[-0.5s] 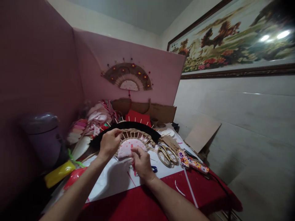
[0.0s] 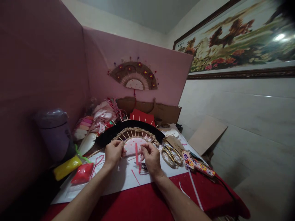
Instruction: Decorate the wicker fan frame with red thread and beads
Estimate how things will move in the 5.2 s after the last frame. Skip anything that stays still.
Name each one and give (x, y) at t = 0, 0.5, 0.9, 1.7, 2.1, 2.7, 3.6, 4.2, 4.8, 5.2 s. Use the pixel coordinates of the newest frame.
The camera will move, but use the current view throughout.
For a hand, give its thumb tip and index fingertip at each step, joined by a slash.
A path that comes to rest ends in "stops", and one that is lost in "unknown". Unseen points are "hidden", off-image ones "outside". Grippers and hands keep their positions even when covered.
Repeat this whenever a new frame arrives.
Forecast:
wicker fan frame with black rim and pink center: (134, 138) (134, 137) (137, 135) (137, 135) (130, 128) (133, 129) (136, 131) (138, 132) stops
left hand: (122, 140)/(123, 142) (109, 142)/(105, 141) (115, 138)/(116, 139) (133, 146)/(130, 144) (122, 138)/(121, 134) (121, 137)/(122, 133) (124, 137)/(128, 132) (125, 138)/(129, 130) (125, 138)/(129, 131) (126, 137)/(130, 133)
right hand: (141, 145)/(141, 147) (143, 144)/(144, 146) (143, 145)/(143, 149) (139, 147)/(140, 149) (140, 147)/(139, 148) (138, 140)/(138, 141) (142, 146)/(137, 142) (144, 152)/(137, 142) (145, 149)/(142, 145) (143, 149)/(143, 150)

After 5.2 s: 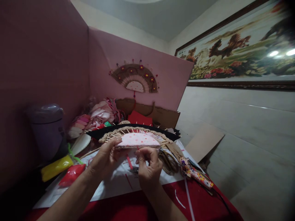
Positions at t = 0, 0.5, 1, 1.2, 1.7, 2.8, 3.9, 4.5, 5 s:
right hand: (140, 152)/(139, 153) (137, 151)/(137, 152) (136, 149)/(135, 150) (135, 151)/(134, 152) (137, 149)/(136, 151) (143, 150)/(138, 148) (137, 147)/(141, 147) (137, 148)/(140, 148) (135, 149)/(136, 149)

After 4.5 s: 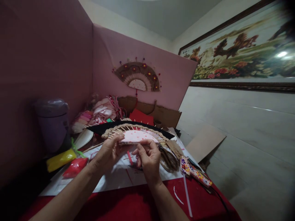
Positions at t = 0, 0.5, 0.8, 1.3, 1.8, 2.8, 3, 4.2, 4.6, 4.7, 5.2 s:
wicker fan frame with black rim and pink center: (136, 133) (134, 132) (132, 133) (134, 139) (136, 140) (142, 136) (142, 136) (145, 136) stops
left hand: (126, 136)/(130, 133) (127, 137)/(130, 133) (124, 138)/(127, 134) (122, 141)/(126, 139) (122, 135)/(128, 137) (138, 139)/(140, 139) (136, 142)/(143, 141) (137, 136)/(137, 139) (138, 138)/(138, 141) (139, 139)/(138, 141) (140, 140)/(142, 141)
right hand: (138, 144)/(141, 144) (136, 144)/(137, 145) (135, 145)/(135, 145) (135, 158)/(131, 155) (139, 149)/(137, 146) (149, 144)/(148, 144) (150, 145)/(149, 143) (145, 144)/(142, 143) (145, 141)/(146, 139) (145, 140)/(146, 137) (144, 141)/(143, 139)

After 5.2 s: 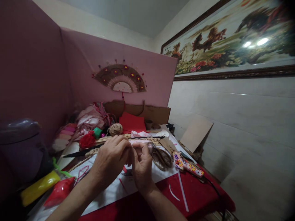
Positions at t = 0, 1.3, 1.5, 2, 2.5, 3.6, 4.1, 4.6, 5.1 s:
wicker fan frame with black rim and pink center: (133, 142) (125, 145) (124, 146) (123, 146) (127, 145) (130, 146) (132, 144) (124, 147) (122, 148)
red thread: (83, 174) (73, 200) (74, 194) (71, 195) (80, 179) (75, 213) (78, 174) (78, 186) (70, 194)
left hand: (128, 148)/(130, 149) (125, 158)/(124, 158) (127, 161)/(124, 163) (124, 157)/(125, 152) (124, 151)/(124, 153) (122, 150)/(123, 154) (125, 149)/(124, 154) (125, 160)/(124, 157) (124, 148)/(129, 152)
right hand: (131, 148)/(131, 147) (129, 151)/(128, 149) (129, 152)/(129, 150) (128, 154)/(127, 152) (128, 153)/(127, 151) (128, 155)/(127, 153) (128, 154)/(127, 151) (130, 153)/(127, 152) (131, 155)/(126, 155)

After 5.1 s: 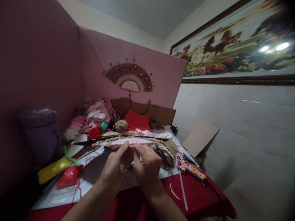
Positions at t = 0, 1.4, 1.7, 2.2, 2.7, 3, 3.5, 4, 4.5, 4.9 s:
wicker fan frame with black rim and pink center: (128, 142) (127, 147) (128, 146) (130, 147) stops
left hand: (130, 142)/(134, 146) (136, 157)/(135, 154) (135, 157)/(135, 154) (137, 160)/(137, 156) (136, 160)/(137, 163) (137, 160)/(136, 162) (138, 159)/(134, 160) (140, 162)/(138, 156) (133, 160)/(138, 160) (137, 160)/(137, 160)
right hand: (136, 149)/(131, 149) (139, 152)/(140, 159) (140, 158)/(139, 163) (138, 162)/(137, 167) (136, 161)/(137, 166) (136, 162)/(135, 167) (139, 168)/(136, 172) (138, 157)/(135, 163) (138, 155)/(137, 161) (139, 158)/(138, 162)

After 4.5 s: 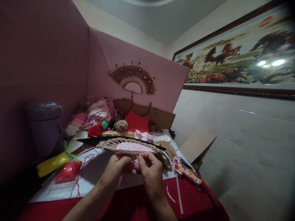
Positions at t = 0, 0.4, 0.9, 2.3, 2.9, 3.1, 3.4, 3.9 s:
red thread: (82, 169) (82, 169) (83, 169) (90, 164) (93, 162) (91, 164) (90, 165) (84, 168)
left hand: (134, 159)/(138, 160) (138, 159)/(137, 159) (138, 157)/(138, 157) (139, 157)/(139, 159) (141, 157)/(141, 155) (141, 158)/(139, 156) (140, 156)/(138, 152) (134, 152)/(132, 149)
right hand: (138, 155)/(137, 160) (139, 157)/(138, 162) (139, 161)/(139, 166) (140, 163)/(137, 165) (140, 165)/(136, 169) (140, 166)/(137, 170) (142, 161)/(138, 163) (138, 157)/(133, 159)

